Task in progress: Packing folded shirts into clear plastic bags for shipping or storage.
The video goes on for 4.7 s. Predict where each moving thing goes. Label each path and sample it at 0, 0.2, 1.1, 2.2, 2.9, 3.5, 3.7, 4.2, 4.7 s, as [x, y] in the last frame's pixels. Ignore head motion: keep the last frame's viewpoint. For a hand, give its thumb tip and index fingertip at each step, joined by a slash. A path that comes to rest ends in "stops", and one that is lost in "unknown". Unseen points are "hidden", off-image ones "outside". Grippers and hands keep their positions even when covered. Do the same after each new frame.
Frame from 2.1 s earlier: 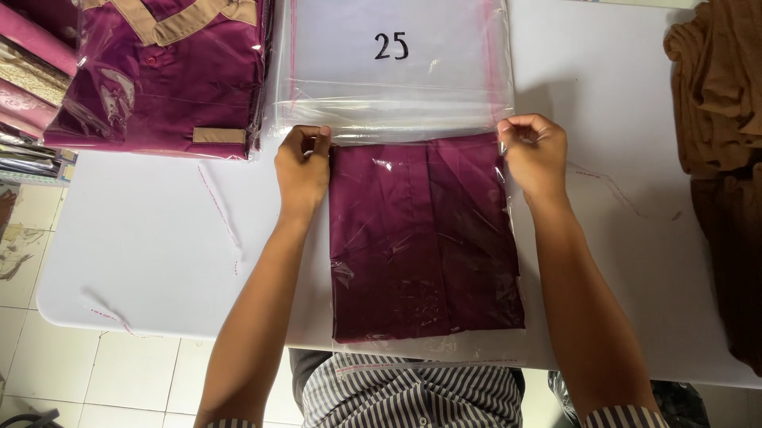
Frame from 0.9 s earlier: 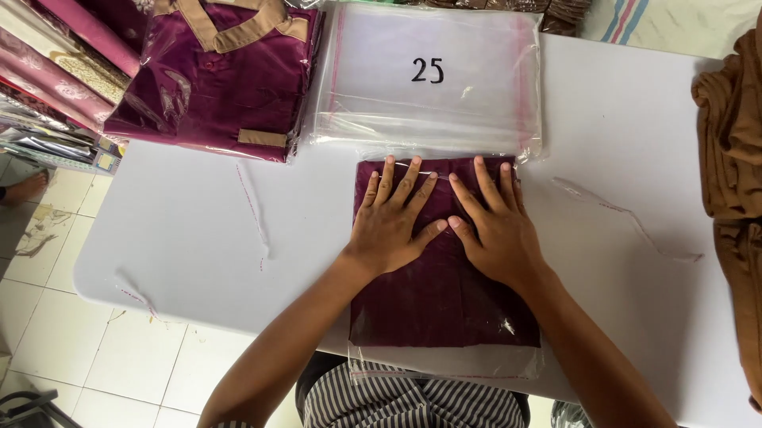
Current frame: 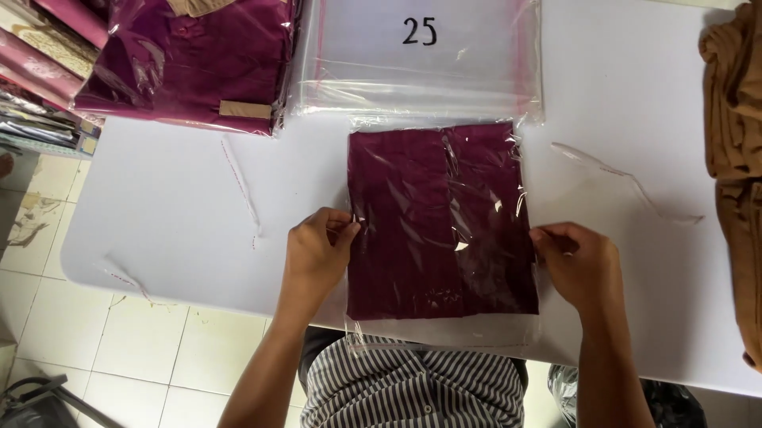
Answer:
folded maroon shirt in clear bag: [441, 224] [440, 225] [445, 229] [444, 253] [428, 253] [417, 262] [417, 255] [421, 241] [416, 237]
left hand: [355, 226]/[349, 220] [353, 230]/[351, 224] [354, 251]/[351, 239] [442, 228]/[425, 182] [392, 245]/[358, 197] [427, 195]/[410, 166] [412, 192]/[405, 179] [358, 180]/[352, 186] [346, 188]/[338, 191]
right hand: [536, 234]/[533, 233] [526, 241]/[528, 233] [541, 262]/[540, 250] [467, 244]/[458, 202] [485, 266]/[478, 223] [523, 256]/[550, 212] [520, 263]/[558, 246] [518, 153]/[516, 151] [524, 110]/[511, 119]

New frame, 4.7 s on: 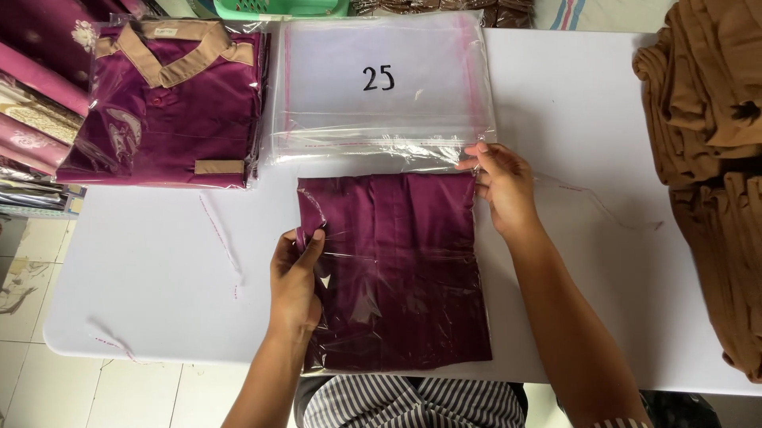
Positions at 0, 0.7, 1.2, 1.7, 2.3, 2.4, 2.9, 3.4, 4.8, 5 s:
folded maroon shirt in clear bag: [393, 271] [408, 268] [409, 264] stops
thin adhesive backing strip: hidden hidden hidden hidden hidden [475, 128] [469, 123] [429, 126] [356, 127] [348, 126]
left hand: [320, 232]/[313, 234] [459, 154]/[467, 146] [472, 136]/[479, 132] [482, 129]/[466, 143] [471, 126]/[464, 125] [459, 116]/[459, 114] [441, 129]/[436, 142] [420, 123]/[416, 122] [343, 109]/[346, 114] [345, 120]/[346, 122]
right hand: [479, 143]/[470, 151] [476, 137]/[471, 137] [480, 138]/[476, 132] [479, 139]/[476, 133] [483, 139]/[478, 136] [484, 138]/[478, 137] [486, 137]/[480, 136] [487, 137]/[483, 136] stops

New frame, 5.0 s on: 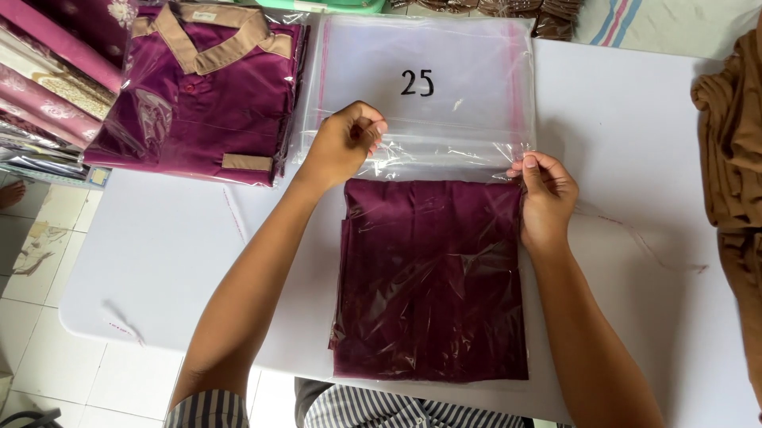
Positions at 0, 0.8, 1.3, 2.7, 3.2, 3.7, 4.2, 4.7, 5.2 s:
thin adhesive backing strip: [383, 136] [311, 128] hidden [285, 283] stops
left hand: [380, 127]/[380, 129] [308, 120]/[304, 121] [249, 193]/[242, 192] [337, 163]/[338, 156] [358, 176]/[356, 162] [347, 164]/[348, 159] [349, 172]/[353, 167] [346, 147]/[357, 170] [358, 181]/[354, 174]
right hand: [530, 158]/[527, 155] [531, 157]/[530, 152] [530, 157]/[530, 152] [515, 171]/[521, 175] [520, 176]/[520, 176] [522, 175]/[523, 175] [535, 177]/[526, 175] [527, 157]/[522, 176] [527, 184]/[522, 177]

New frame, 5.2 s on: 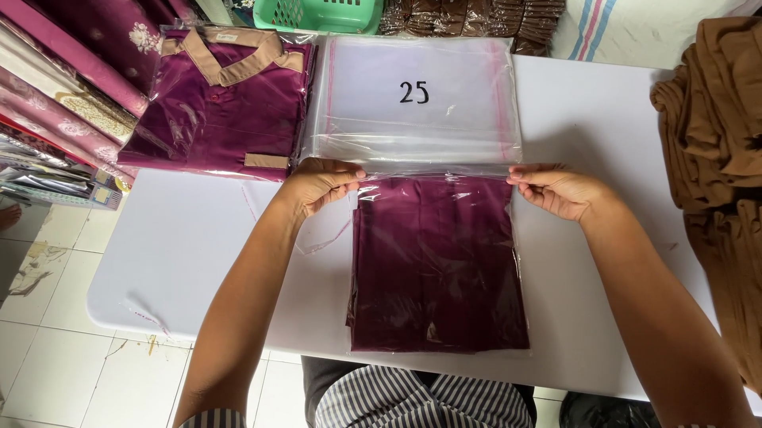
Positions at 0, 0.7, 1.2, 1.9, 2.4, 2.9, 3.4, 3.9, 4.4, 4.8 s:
folded maroon shirt in clear bag: [437, 262] [436, 267] [438, 260] [442, 258] [442, 258] [442, 258] [441, 253] [489, 185] [440, 264] [442, 264]
left hand: [365, 175]/[360, 170] [362, 197]/[357, 174] [351, 180]/[352, 170] [444, 229]/[428, 180] [444, 231]/[428, 180] [405, 207]/[386, 181] [381, 198]/[369, 185] [355, 194]/[336, 195] [347, 309]/[355, 306] [414, 243]/[411, 216]
right hand: [515, 175]/[511, 170] [510, 195]/[505, 173] [517, 193]/[535, 158] [450, 227]/[447, 188] [450, 228]/[448, 187] [479, 212]/[494, 183] [498, 226]/[506, 214] [572, 184]/[578, 168] [527, 298]/[501, 281] [449, 258]/[447, 218]

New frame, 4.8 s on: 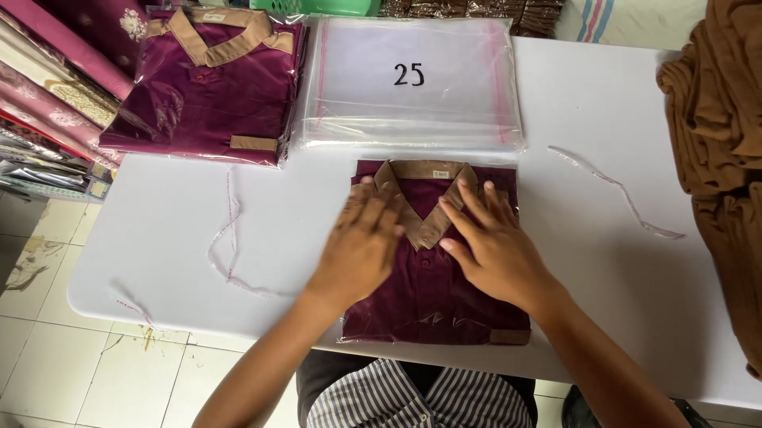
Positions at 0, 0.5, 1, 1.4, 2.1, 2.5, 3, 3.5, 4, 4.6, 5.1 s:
folded maroon shirt in clear bag: [436, 252] [435, 249] [433, 249] [441, 256] [218, 70] [209, 81] stops
pack of clear bags marked 25: [410, 82] [410, 82] [410, 82] [410, 82] [410, 82] [410, 82] [410, 82] [410, 82] [425, 83] [444, 83] [444, 77]
left hand: [406, 229]/[403, 202] [431, 240]/[413, 194] [408, 218]/[386, 187] [376, 248]/[362, 228] [134, 48]/[102, 16] [166, 51]/[123, 30] [210, 67]/[194, 51] [221, 69]/[181, 27] [403, 155]/[393, 124] [362, 141]/[346, 123] [375, 131]/[362, 134]
right hand: [443, 245]/[442, 204] [438, 240]/[430, 201] [469, 227]/[485, 187] [505, 251]/[521, 245] [302, 76]/[318, 62] [282, 88]/[294, 34] [227, 92]/[216, 57] [298, 99]/[282, 66] [439, 148]/[426, 122] [458, 150]/[436, 131] [389, 145]/[388, 138]

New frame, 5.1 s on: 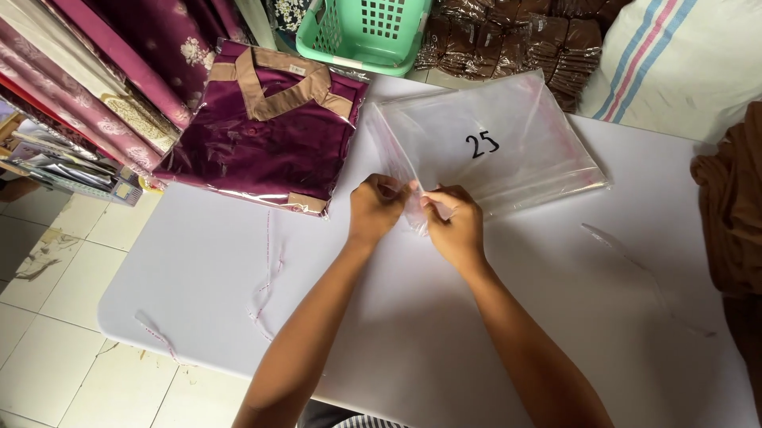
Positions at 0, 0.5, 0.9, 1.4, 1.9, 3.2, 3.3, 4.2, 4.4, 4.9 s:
single clear plastic bag: [402, 172] [404, 169] [387, 153] [322, 74] [510, 179] [511, 220] [535, 204] [454, 179] [451, 165] [467, 157]
left hand: [411, 188]/[397, 187] [398, 184]/[395, 184] [347, 154]/[351, 147] [329, 140]/[307, 142] [453, 221]/[444, 201] [483, 259]/[449, 278] [506, 272]/[491, 279] [458, 225]/[440, 188] [440, 207]/[402, 174] [460, 183]/[424, 129]
right hand: [423, 203]/[423, 197] [435, 199]/[433, 193] [429, 196]/[428, 190] [395, 171]/[393, 160] [526, 204]/[532, 186] [535, 244]/[538, 242] [519, 255]/[517, 252] [475, 264]/[474, 257] [489, 262]/[487, 259] [497, 263]/[496, 259]

